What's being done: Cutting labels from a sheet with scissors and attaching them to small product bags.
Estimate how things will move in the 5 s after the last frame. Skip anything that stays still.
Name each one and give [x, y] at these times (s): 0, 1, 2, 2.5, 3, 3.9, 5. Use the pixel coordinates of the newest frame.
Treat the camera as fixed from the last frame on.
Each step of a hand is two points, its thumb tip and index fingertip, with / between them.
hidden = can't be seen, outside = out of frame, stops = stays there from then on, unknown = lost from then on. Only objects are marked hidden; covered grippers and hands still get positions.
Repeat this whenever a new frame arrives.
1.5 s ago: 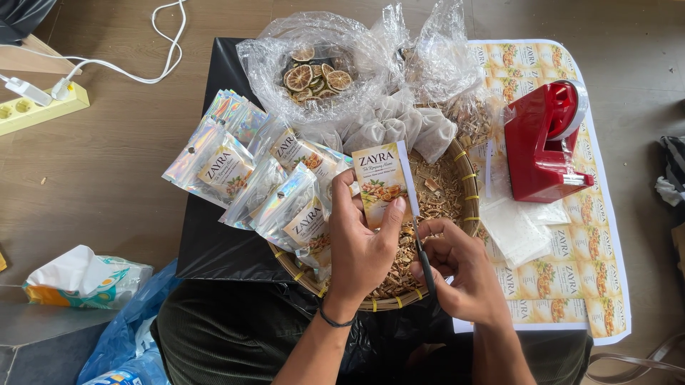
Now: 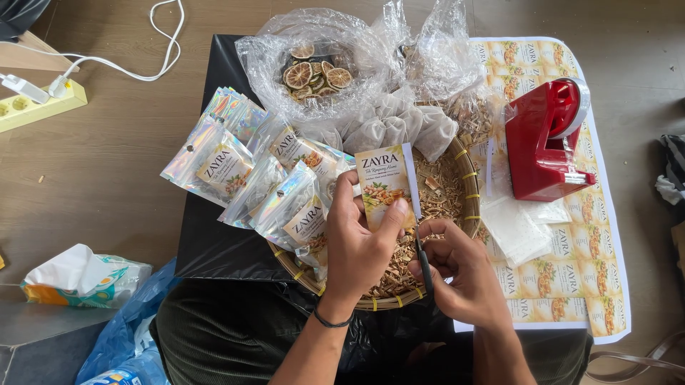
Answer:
ZAYRA label card: [384, 188] [387, 193] [388, 198] [390, 200] [385, 199] [379, 239] [364, 250]
black-handled scissors: [421, 252] [421, 252] [421, 253] [420, 252] [432, 243] [509, 238] hidden
thin white paper strip: [411, 182] [414, 185] [415, 188] [417, 190] [413, 174] [405, 145] [405, 145]
left hand: [398, 207]/[376, 178] [391, 192]/[397, 188] [393, 196]/[397, 189] [395, 198]/[401, 193] [391, 197]/[397, 192] [378, 246]/[385, 244] [369, 253]/[361, 260]
right hand: [416, 271]/[414, 242] [412, 273]/[414, 244] [409, 272]/[415, 242] [412, 271]/[415, 240] [423, 270]/[426, 238] [519, 259]/[527, 237] [382, 257]/[372, 220]

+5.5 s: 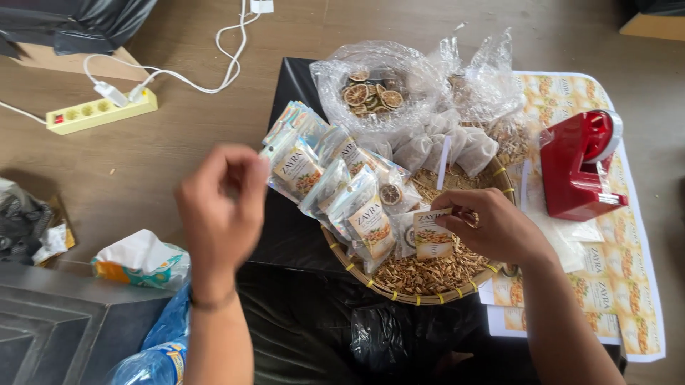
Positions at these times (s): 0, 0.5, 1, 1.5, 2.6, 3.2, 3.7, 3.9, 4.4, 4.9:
unlabelled holographic zip pouch: hidden hidden hidden [315, 133] [446, 174] [451, 221] [443, 232] [445, 242] [440, 245] [446, 243]
left hand: [264, 162]/[267, 171] [285, 126]/[287, 143] [302, 124]/[304, 134] [293, 115]/[297, 128] [456, 141]/[456, 137] [495, 214]/[495, 173] [454, 218]/[458, 180] [446, 213]/[445, 186] [400, 181]/[456, 195] [419, 175]/[467, 197]
right hand: [443, 219]/[434, 218] [428, 221]/[428, 201] [423, 197]/[423, 196] [424, 190]/[424, 198] [453, 202]/[459, 165] [473, 232]/[461, 237] [480, 202]/[477, 177] [472, 195]/[455, 187] [473, 188]/[464, 197] [487, 190]/[475, 205]

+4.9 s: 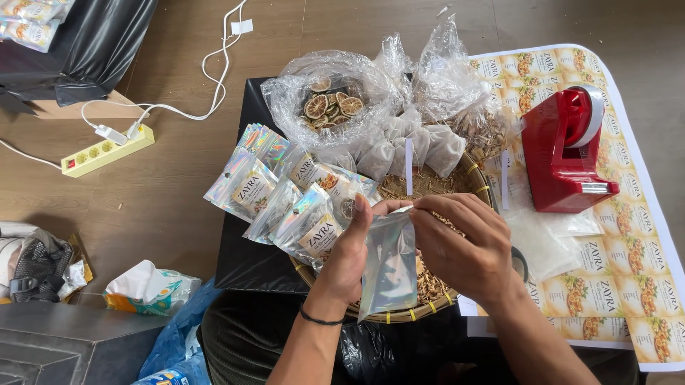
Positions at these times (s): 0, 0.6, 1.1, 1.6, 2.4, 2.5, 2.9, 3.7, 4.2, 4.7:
unlabelled holographic zip pouch: [390, 264] [394, 261] [397, 262] [393, 267] [392, 264] [388, 266] [375, 272] [372, 273] stops
left hand: [356, 196]/[419, 209] [376, 203]/[429, 213] [375, 206]/[423, 209] [395, 213]/[430, 213] [382, 205]/[416, 200] [369, 208]/[424, 214] [351, 218]/[393, 234] [344, 218]/[390, 234] [337, 221]/[383, 204] [338, 227]/[388, 210]
right hand: [424, 206]/[413, 223] [417, 214]/[410, 223] [416, 216]/[409, 237] [413, 224]/[407, 223] [414, 239]/[410, 242] [406, 238]/[408, 246] [392, 242]/[403, 253] [380, 260]/[397, 262] [360, 188]/[348, 182] [363, 212]/[360, 195]

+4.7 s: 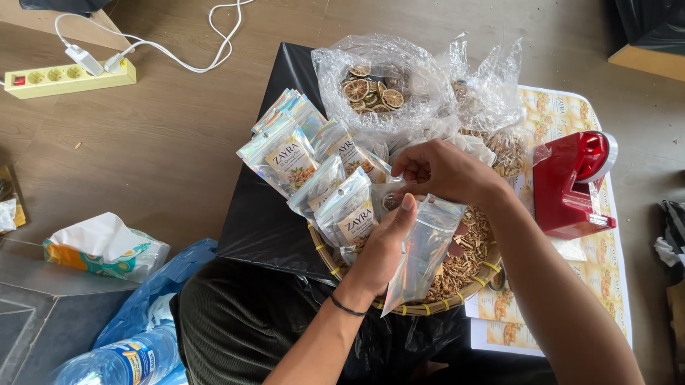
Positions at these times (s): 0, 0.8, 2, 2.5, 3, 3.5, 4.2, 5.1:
sachet with dried lime slice: [393, 199] [453, 176] [444, 196] [429, 213] [429, 220] [426, 228] [423, 245] [415, 275]
left hand: [406, 201]/[444, 197] [404, 191]/[444, 189] [406, 190]/[451, 198] [406, 186]/[448, 204] [402, 183]/[446, 207] [399, 184]/[433, 200] [399, 180]/[425, 187] [408, 197]/[438, 203]
right hand: [401, 197]/[398, 180] [471, 180]/[472, 158] [461, 200]/[443, 174] [444, 210]/[434, 196] [444, 197]/[427, 200] [434, 221]/[418, 202] [426, 223]/[422, 221] [435, 250]/[435, 247]

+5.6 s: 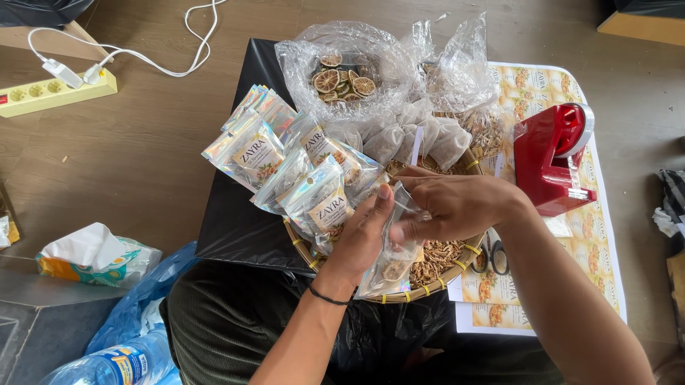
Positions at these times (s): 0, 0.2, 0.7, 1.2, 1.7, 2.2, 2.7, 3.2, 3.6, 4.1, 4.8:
unlabelled holographic zip pouch: [393, 241] [394, 240] [368, 238] [353, 232] [383, 242] [412, 237] [420, 238] stops
sachet with dried lime slice: [393, 271] [395, 269] [372, 268] [358, 262] [384, 271] [410, 266] [417, 268] [412, 266] [420, 264] stops
sachet with dried lime slice: hidden hidden hidden [391, 181] [407, 162] [477, 152] [468, 172] [454, 180] [454, 185] [443, 195] [437, 198]
left hand: [378, 182]/[418, 213] [377, 186]/[409, 211] [311, 184]/[394, 202] [289, 181]/[379, 210] [344, 189]/[406, 204] [401, 179]/[438, 192] [406, 181]/[450, 205] [421, 187]/[427, 177] [422, 186]/[452, 194] [431, 187]/[455, 192] [422, 185]/[432, 181]
right hand: [399, 237]/[442, 239] [405, 215]/[413, 219] [407, 168]/[394, 165] [385, 197]/[382, 166] [413, 168]/[413, 148] [490, 157]/[509, 131] [479, 168]/[475, 137] [472, 181]/[463, 158] [465, 195]/[461, 175] [456, 199]/[452, 184] [447, 201]/[461, 199]

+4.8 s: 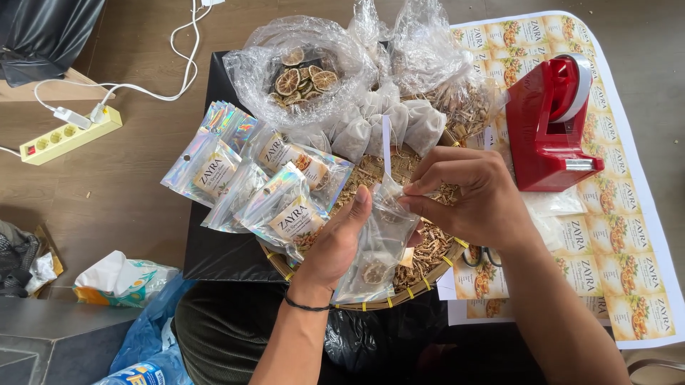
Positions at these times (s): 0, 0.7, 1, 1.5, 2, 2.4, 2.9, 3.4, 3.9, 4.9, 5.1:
unlabelled holographic zip pouch: [378, 246] [378, 245] [385, 235] [387, 238] [389, 240] [390, 236] [387, 238] [388, 242] [320, 238] [327, 253] [357, 243]
sachet with dried lime slice: [375, 272] [376, 274] [381, 266] [382, 268] [381, 273] [383, 272] [381, 275] [380, 278] [334, 275] [330, 291] [354, 281]
sachet with dried lime slice: [392, 200] [391, 221] [397, 218] [395, 225] [393, 237] [395, 235] [391, 243] [389, 247] [324, 239] [328, 252] [360, 241]
sachet with dried lime slice: [367, 230] [367, 230] [367, 230] [367, 230] [367, 230] [367, 230] [367, 230] [367, 230] [367, 230] [391, 193] [428, 157]
left hand: [362, 192]/[393, 179] [361, 194]/[393, 184] [368, 205]/[396, 195] [372, 206]/[400, 224] [373, 211]/[381, 235] [369, 208]/[379, 233] [379, 215]/[398, 193] [380, 215]/[410, 191] [279, 215]/[332, 180] [292, 217]/[348, 199] [327, 201]/[383, 199]
right hand: [399, 203]/[412, 199] [394, 241]/[403, 210] [396, 233]/[418, 204] [394, 235]/[407, 211] [398, 238]/[407, 224] [411, 226]/[399, 207] [398, 230]/[406, 241] [405, 237]/[402, 230] [420, 190]/[406, 156] [396, 204]/[396, 183] [440, 169]/[454, 141]

